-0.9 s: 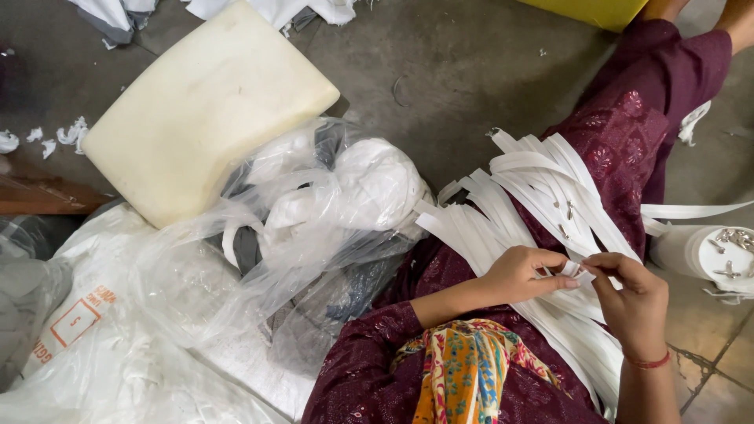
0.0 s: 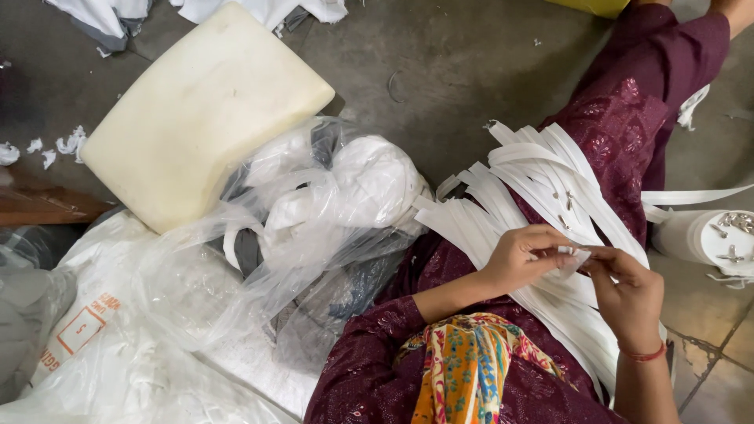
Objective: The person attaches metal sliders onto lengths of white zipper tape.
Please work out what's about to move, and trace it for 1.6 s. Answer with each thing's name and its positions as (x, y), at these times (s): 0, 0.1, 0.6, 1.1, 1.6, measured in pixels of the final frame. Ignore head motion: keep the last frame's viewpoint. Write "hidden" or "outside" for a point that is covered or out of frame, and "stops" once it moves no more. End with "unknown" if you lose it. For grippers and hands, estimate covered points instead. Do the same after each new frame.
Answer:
white zipper tape: (573, 259) (563, 258) (572, 273) (572, 278) (568, 282)
small metal zipper slider: (590, 262) (592, 261) (598, 258) (578, 255) (571, 258)

